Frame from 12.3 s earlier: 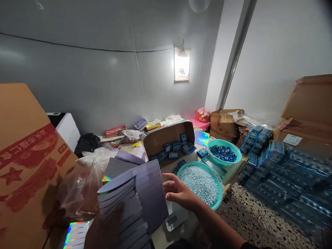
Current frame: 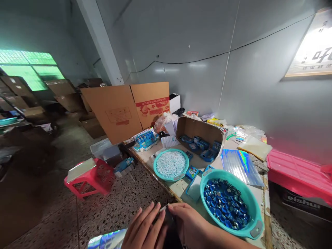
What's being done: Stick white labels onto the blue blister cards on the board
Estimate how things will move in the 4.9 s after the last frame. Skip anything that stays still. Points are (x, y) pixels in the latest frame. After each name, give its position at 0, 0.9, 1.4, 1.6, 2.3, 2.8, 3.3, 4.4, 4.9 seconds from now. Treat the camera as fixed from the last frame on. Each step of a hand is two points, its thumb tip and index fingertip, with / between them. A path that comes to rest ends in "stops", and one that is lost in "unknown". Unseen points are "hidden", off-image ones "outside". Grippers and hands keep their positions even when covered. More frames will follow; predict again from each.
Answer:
holographic sticker sheet: (124, 239) (117, 218) (169, 151) (173, 144) (172, 141) stops
small holographic label strip: hidden hidden (117, 164) (122, 154) (140, 133) (145, 133) (145, 135) hidden hidden
right hand: (166, 201)/(164, 213) (139, 184)/(134, 188) (171, 142)/(168, 139) (175, 133)/(173, 131) (140, 131)/(143, 134) (146, 133)/(148, 134) (146, 135)/(148, 135) (155, 141)/(156, 139) (165, 138)/(167, 139)

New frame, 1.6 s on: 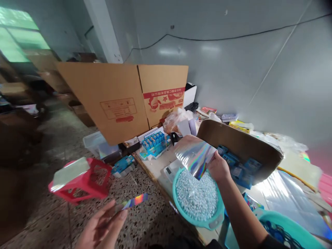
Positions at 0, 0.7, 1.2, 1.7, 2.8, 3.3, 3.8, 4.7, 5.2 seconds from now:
holographic sticker sheet: (195, 156) (190, 150) (190, 150) (190, 150) (190, 150) (190, 150) (168, 133) (155, 150) (139, 139)
small holographic label strip: (135, 201) (150, 138) (155, 136) (155, 138) hidden hidden hidden hidden hidden
left hand: (119, 211)/(111, 202) (149, 136)/(150, 139) (154, 133)/(154, 136) (154, 136)/(154, 137) (142, 134)/(142, 135) unknown
right hand: (213, 152)/(212, 150) (152, 136)/(155, 139) (156, 137)/(159, 137) (157, 138)/(159, 138) (168, 148)/(169, 144) (184, 147)/(186, 148) (169, 136)/(168, 139) (156, 140)/(152, 141) (145, 141)/(145, 126)

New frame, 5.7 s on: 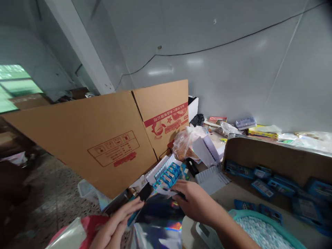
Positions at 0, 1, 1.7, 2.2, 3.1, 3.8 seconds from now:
holographic sticker sheet: (158, 223) (152, 207) (139, 220) (177, 201) (199, 175) (199, 175)
left hand: (126, 218)/(139, 201) (144, 197)/(149, 189) (145, 213)/(149, 207) (162, 199)/(158, 198) (171, 162)/(172, 164) (172, 166)/(170, 167)
right hand: (175, 196)/(171, 199) (158, 198)/(158, 195) (158, 207)/(160, 203) (202, 187)/(202, 189) (175, 164)/(176, 171) (178, 173)/(176, 178)

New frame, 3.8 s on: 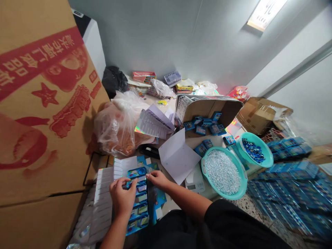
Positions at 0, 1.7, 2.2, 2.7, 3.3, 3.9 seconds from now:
holographic sticker sheet: (178, 156) (163, 229) outside (170, 225) (182, 211) (177, 169)
left hand: (136, 178)/(131, 180) outside outside (183, 213)/(177, 195) (193, 202)/(190, 191) (187, 231)/(174, 230)
right hand: (146, 175)/(148, 183) (200, 220)/(193, 177) (191, 207)/(190, 201) (196, 189)/(184, 197) (212, 190)/(198, 193) (197, 152)/(191, 149)

